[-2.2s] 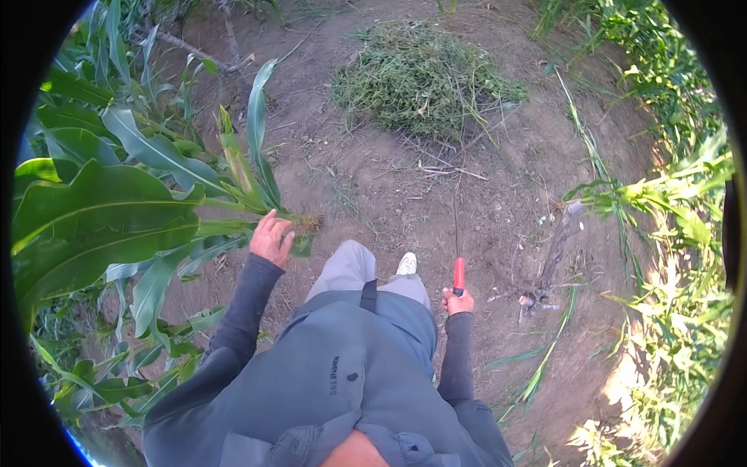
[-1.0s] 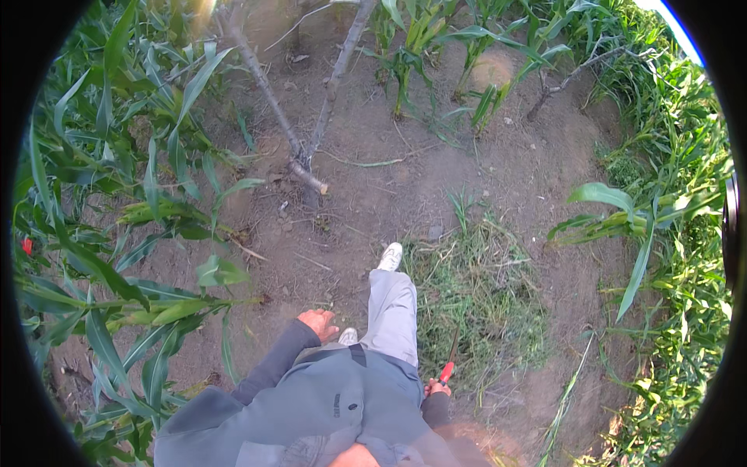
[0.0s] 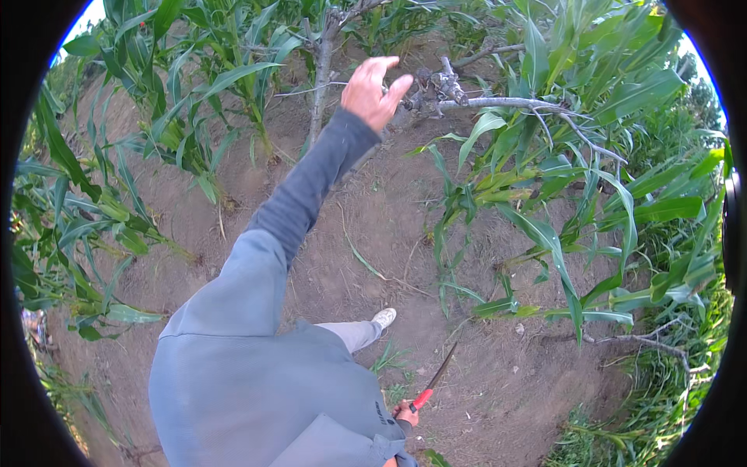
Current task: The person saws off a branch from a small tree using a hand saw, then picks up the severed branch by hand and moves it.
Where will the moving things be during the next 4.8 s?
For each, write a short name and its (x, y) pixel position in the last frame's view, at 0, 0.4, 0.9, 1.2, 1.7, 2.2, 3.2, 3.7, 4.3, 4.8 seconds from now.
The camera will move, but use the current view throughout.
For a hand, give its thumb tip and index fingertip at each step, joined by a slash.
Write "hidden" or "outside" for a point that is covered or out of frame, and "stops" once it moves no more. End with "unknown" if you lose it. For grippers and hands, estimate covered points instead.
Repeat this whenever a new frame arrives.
red-handled hand saw: (428, 391) (457, 381) (464, 343) (464, 336) (458, 337) (452, 345) (408, 222) (392, 215) (411, 213) (363, 255)
left hand: (410, 80)/(393, 61) (407, 64)/(413, 74) (404, 58)/(407, 65) (424, 72)/(419, 71) (425, 82)/(421, 74) (417, 84)/(423, 70) (439, 84)/(429, 64) (263, 296)/(261, 297) (268, 299)/(273, 302) (249, 307)/(254, 315)
right hand: (403, 400)/(405, 404) (436, 399)/(441, 402) (458, 368)/(463, 368) (461, 362)/(466, 361) (459, 364)/(463, 362) (448, 370)/(452, 371) (430, 238)/(410, 242) (410, 230)/(396, 237) (423, 234)/(410, 239) (365, 277)/(371, 280)

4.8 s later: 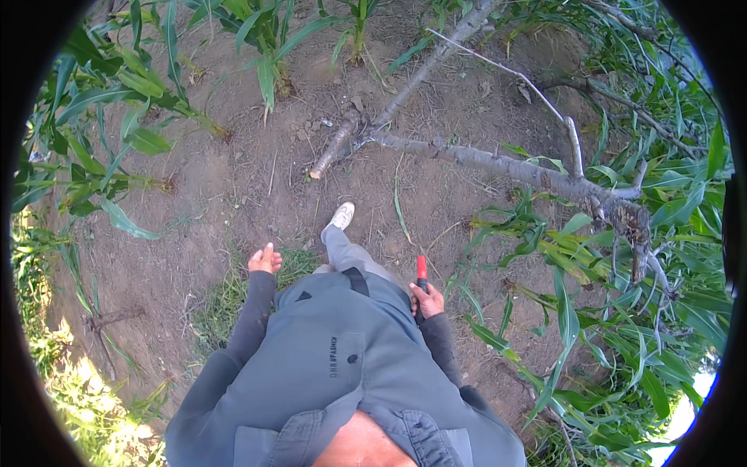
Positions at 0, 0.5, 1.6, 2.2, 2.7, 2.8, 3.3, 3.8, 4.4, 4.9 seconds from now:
red-handled hand saw: (421, 258) (384, 164) (390, 161) (389, 170) (338, 172) (340, 176) (347, 207) (353, 212) (409, 190) (447, 159)
left hand: (269, 244)/(271, 252) (225, 205)/(228, 214) (276, 126)/(271, 129) (280, 152)/(279, 150) (327, 201)/(326, 204) (328, 205)/(328, 209) (328, 234)/(332, 233) (335, 239)/(338, 240) (400, 214)/(398, 221) (440, 187)/(438, 194)
right hand: (412, 285)/(415, 287) (373, 192)/(380, 191) (338, 182)/(365, 191) (346, 197)/(370, 199) (301, 216)/(326, 206) (302, 220)/(327, 210) (300, 241)/(326, 239) (307, 249)/(335, 244) (373, 224)/(397, 221) (419, 187)/(436, 195)

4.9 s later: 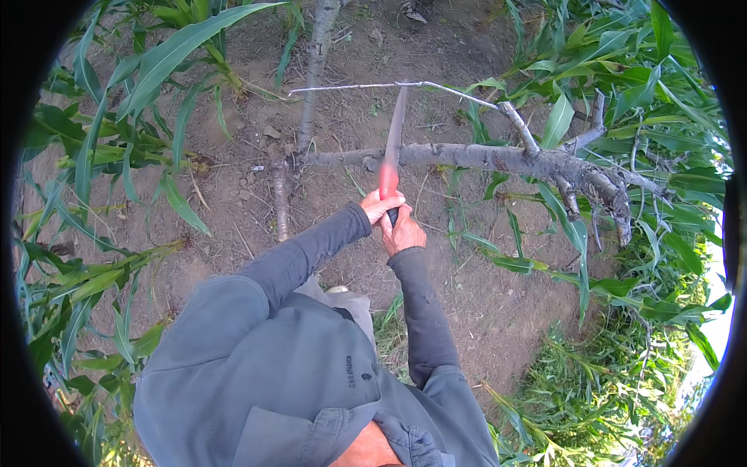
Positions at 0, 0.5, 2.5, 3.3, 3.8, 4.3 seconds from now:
red-handled hand saw: (390, 166) (387, 207) (384, 220) (392, 161) (390, 166) (386, 187)
left hand: (399, 197)/(401, 200) (400, 246)/(402, 248) (402, 256)/(403, 261) (403, 202)/(404, 206) (400, 194)/(402, 198) (397, 222)/(398, 224)
right hand: (382, 214)/(400, 207) (385, 264)/(401, 257) (381, 274)/(399, 270) (385, 219)/(403, 211) (382, 213)/(400, 205) (379, 240)/(397, 236)

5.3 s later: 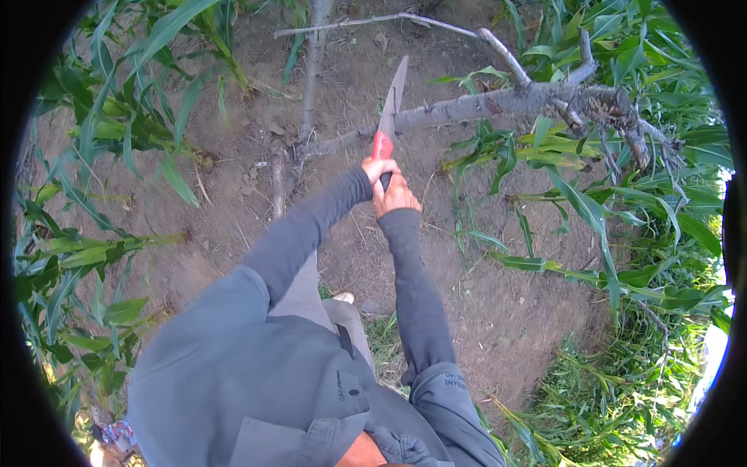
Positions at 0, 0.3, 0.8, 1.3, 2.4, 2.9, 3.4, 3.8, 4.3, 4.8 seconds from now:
red-handled hand saw: (384, 134) (376, 205) (382, 175) (388, 140) (372, 244) (379, 231) (387, 185) (383, 213) (385, 163) (389, 145)
left hand: (394, 183)/(396, 188) (388, 238)/(387, 240) (390, 217)/(392, 217) (396, 192)/(396, 195) (390, 268)/(389, 255) (391, 249)/(391, 238) (397, 224)/(398, 224) (395, 245)/(396, 246) (395, 217)/(395, 215) (399, 194)/(399, 196)
right hand: (375, 201)/(394, 191) (365, 254)/(386, 241) (369, 234)/(389, 225) (375, 207)/(393, 197) (364, 292)/(386, 272) (369, 276)/(389, 257) (377, 239)/(398, 228) (373, 261)/(393, 247) (375, 224)/(398, 208) (380, 211)/(398, 201)

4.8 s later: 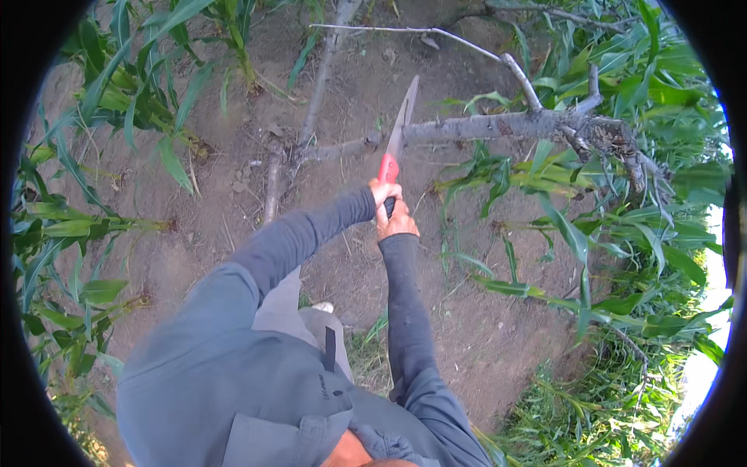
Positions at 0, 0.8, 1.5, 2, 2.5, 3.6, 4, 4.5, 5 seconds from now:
red-handled hand saw: (391, 156) (387, 177) (366, 251) (379, 254) (386, 242) (378, 186) (371, 241) (375, 257) (380, 246)
left hand: (396, 206)/(395, 208) (393, 221)/(395, 220) (381, 274)/(380, 267) (388, 280)/(389, 276) (380, 289)/(381, 280) (388, 227)/(388, 227) (385, 266)/(385, 262) (386, 285)/(384, 281) (392, 274)/(391, 273)
right hand: (376, 220)/(395, 213) (371, 234)/(390, 229) (356, 299)/(378, 285) (363, 297)/(385, 282) (367, 303)/(378, 293) (366, 242)/(384, 238) (365, 287)/(384, 277) (365, 305)/(386, 287) (371, 292)/(392, 278)

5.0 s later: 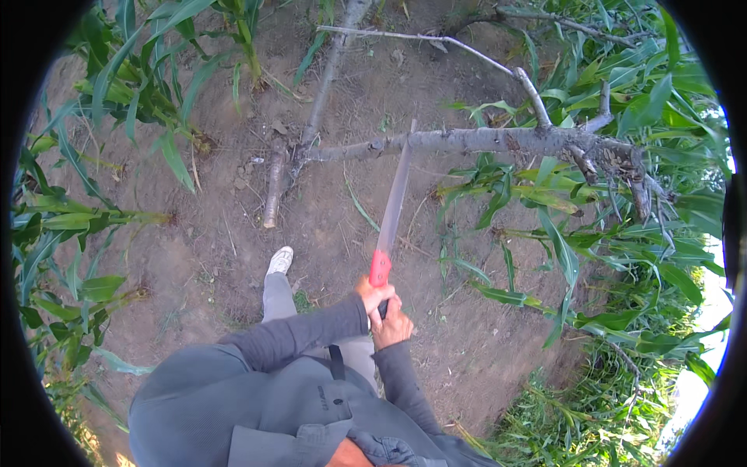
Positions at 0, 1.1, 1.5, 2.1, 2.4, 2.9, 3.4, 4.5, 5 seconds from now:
red-handled hand saw: (382, 251) (396, 180) (399, 165) (384, 260) (397, 176) (377, 253) (393, 189) (444, 323) (417, 265)
left hand: (393, 280)/(391, 279) (405, 227)/(405, 230) (402, 218)/(402, 219) (395, 289)/(396, 287) (405, 222)/(404, 223) (386, 292)/(386, 294) (404, 223)/(401, 226) (495, 180)/(504, 147) (534, 157)/(520, 106)
right hand: (370, 298)/(392, 285) (388, 247)/(405, 237) (386, 235)/(403, 226) (375, 306)/(394, 290) (387, 241)/(405, 233) (363, 307)/(382, 302) (381, 247)/(400, 242) (423, 355)/(416, 351) (408, 293)/(395, 287)

